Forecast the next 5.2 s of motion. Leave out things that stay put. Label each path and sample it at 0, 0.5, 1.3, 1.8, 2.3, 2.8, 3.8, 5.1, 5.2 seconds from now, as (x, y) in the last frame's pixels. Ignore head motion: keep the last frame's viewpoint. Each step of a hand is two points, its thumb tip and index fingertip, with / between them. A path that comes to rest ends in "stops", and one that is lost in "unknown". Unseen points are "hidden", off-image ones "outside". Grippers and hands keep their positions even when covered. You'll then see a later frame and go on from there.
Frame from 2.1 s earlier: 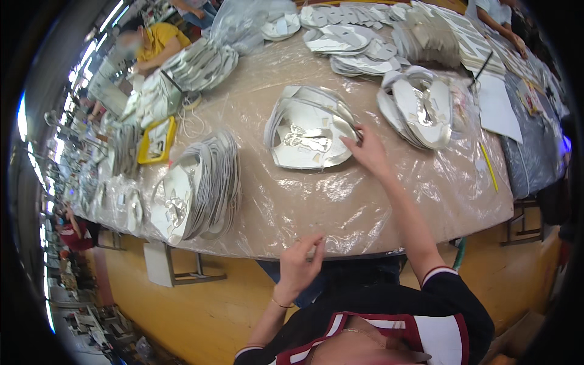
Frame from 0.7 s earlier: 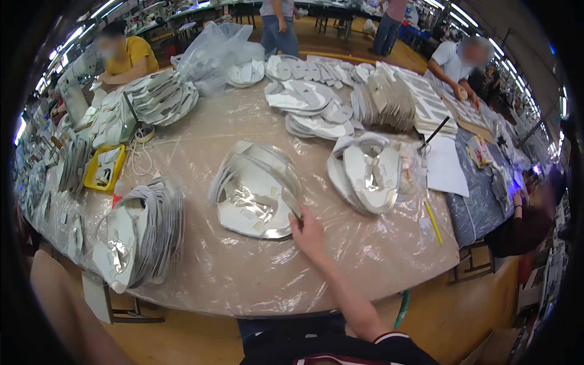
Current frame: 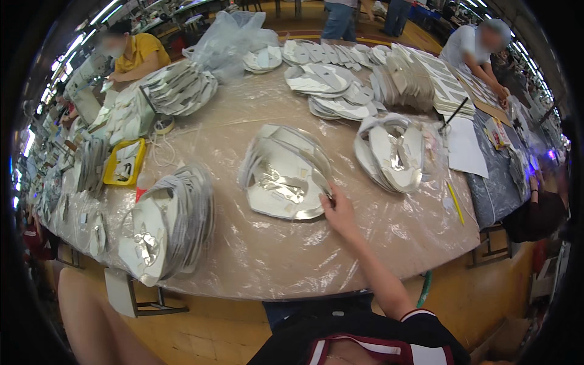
white and gold shoe upper: (285, 185) (285, 183) (289, 194) (308, 225) (308, 226) (310, 228) (310, 234) (316, 242) (316, 240)
stack of white and gold shoe uppers: (287, 168) (286, 166) (282, 186) (304, 211) (304, 212) (303, 216) (301, 202) stops
thread snips: (331, 199) (329, 157) (348, 181) (362, 198) (360, 203) (364, 203) (372, 238) (341, 277) (343, 279)
right hand: (322, 197)/(329, 181) (311, 172)/(317, 159) (326, 183)/(324, 168) (343, 210)/(355, 190) (345, 210)/(350, 197) (349, 209)/(355, 193) (355, 251)/(363, 227) (344, 281)/(339, 272) (345, 282)/(339, 273)

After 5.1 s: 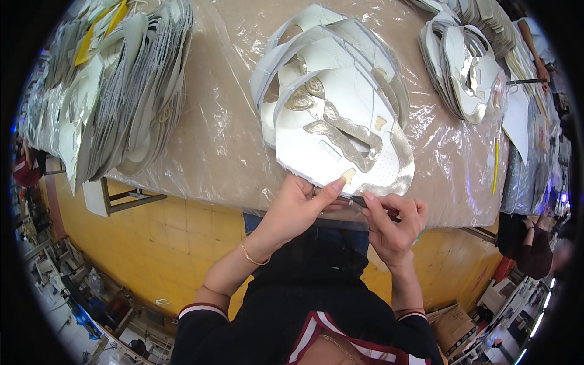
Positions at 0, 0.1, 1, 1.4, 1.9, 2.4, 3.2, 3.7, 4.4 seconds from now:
white and gold shoe upper: (342, 137) (343, 134) (342, 137) (317, 159) (330, 178) (322, 194) (347, 181) (359, 154) (362, 151)
thread snips: (363, 202) (367, 207) (378, 210) (402, 179) (417, 198) (423, 211) (448, 168) (452, 132) (459, 126)
left hand: (340, 181)/(345, 174) (341, 179)/(346, 172) (336, 180)/(336, 164) (307, 207)/(308, 179) (299, 233)/(323, 191) (292, 256)/(315, 207) (303, 232)/(331, 196) (318, 201)/(338, 166) (315, 191)/(341, 161)
right hand: (364, 209)/(365, 195) (366, 210)/(366, 197) (371, 209)/(371, 198) (404, 183)/(399, 166) (415, 209)/(411, 179) (420, 221)/(417, 198) (450, 180)/(438, 148) (447, 144)/(452, 120) (449, 134)/(453, 119)

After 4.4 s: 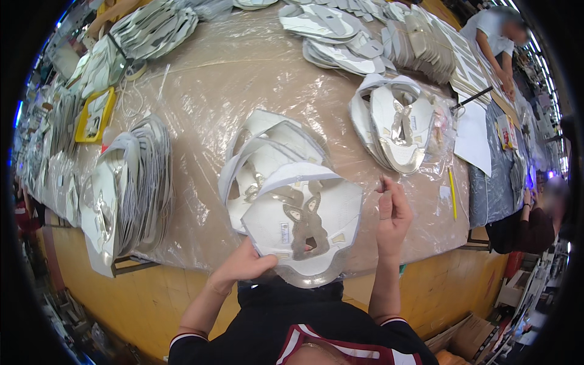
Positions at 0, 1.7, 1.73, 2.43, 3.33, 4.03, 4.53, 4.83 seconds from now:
white and gold shoe upper: (306, 224) (292, 223) (292, 223) (301, 235) (292, 237) (297, 228) (317, 227) (315, 235)
thread snips: (382, 187) (337, 193) (338, 193) (350, 234) (306, 212) (347, 226) (386, 224) (347, 257)
left hand: (273, 258)/(290, 234) (321, 181)/(318, 182) (317, 177)/(316, 178) (301, 214)/(295, 206) (294, 208)/(294, 207) (210, 225)/(179, 211) (268, 238)/(276, 225) (282, 241)/(293, 244)
right hand: (374, 196)/(376, 183) (338, 202)/(341, 188) (338, 202)/(342, 188) (335, 231)/(338, 226) (308, 223)/(310, 207) (332, 220)/(342, 210) (368, 224)/(374, 213) (327, 249)/(335, 238)

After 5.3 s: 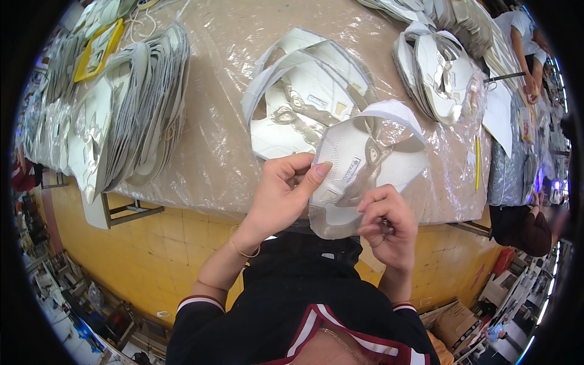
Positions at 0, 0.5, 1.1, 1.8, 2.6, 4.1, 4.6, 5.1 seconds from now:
white and gold shoe upper: (367, 169) (353, 174) (353, 179) (352, 180) (355, 181) (390, 173) (389, 172) (379, 169)
thread snips: (383, 222) (347, 179) (345, 190) (332, 191) (358, 191) (391, 214) (389, 212) (381, 209)
left hand: (330, 167)/(336, 163) (325, 174)/(318, 145) (321, 185)/(318, 180) (318, 182)/(312, 182) (335, 185)/(332, 165) (361, 209)/(357, 180) (361, 210)/(355, 181) (354, 205)/(353, 186)
right hand: (350, 218)/(359, 209) (344, 188)/(346, 178) (342, 203)/(349, 182) (330, 201)/(337, 184) (354, 203)/(364, 183) (380, 217)/(400, 203) (377, 218)/(397, 201) (372, 213)/(387, 200)

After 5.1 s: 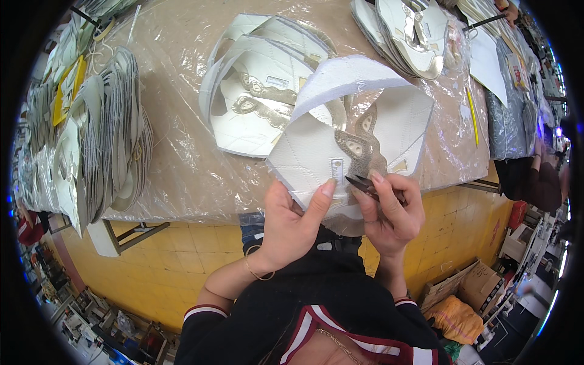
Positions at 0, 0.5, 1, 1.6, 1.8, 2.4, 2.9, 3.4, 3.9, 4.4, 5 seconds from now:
white and gold shoe upper: (354, 141) (351, 134) (346, 134) (344, 131) (344, 130) (347, 129) (350, 128) (343, 115) (359, 104) (345, 103) (406, 99)
thread snips: (366, 186) (367, 180) (357, 171) (356, 168) (359, 171) (356, 168) (369, 166) (420, 153) (436, 153) (429, 152) (454, 166)
right hand: (358, 191)/(370, 174) (356, 186)/(373, 164) (350, 180)/(360, 161) (350, 179)/(360, 158) (351, 179)/(365, 158) (351, 178)/(363, 158) (362, 175)/(378, 153) (399, 161)/(401, 149) (419, 159)/(414, 151) (414, 156)/(403, 148) (436, 159)/(428, 156)

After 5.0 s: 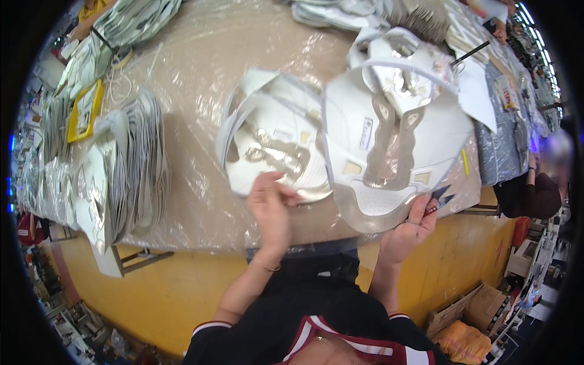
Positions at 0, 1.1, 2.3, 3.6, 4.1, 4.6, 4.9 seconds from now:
white and gold shoe upper: (392, 146) (365, 105) (380, 134) (365, 172) (361, 162) (360, 161) (357, 167)
thread snips: (436, 201) (378, 146) (397, 148) (363, 168) (365, 166) (365, 168) (412, 185)
left hand: (274, 178)/(288, 176) (345, 136)/(356, 90) (360, 125)/(351, 104) (350, 168)/(352, 157) (347, 164)/(346, 151) (350, 164)/(344, 160) (329, 147)/(322, 145)
right hand: (419, 197)/(412, 194) (380, 157)/(386, 133) (397, 158)/(399, 137) (364, 177)/(370, 161) (364, 178)/(373, 157) (368, 179)/(374, 163) (382, 183)/(417, 158)

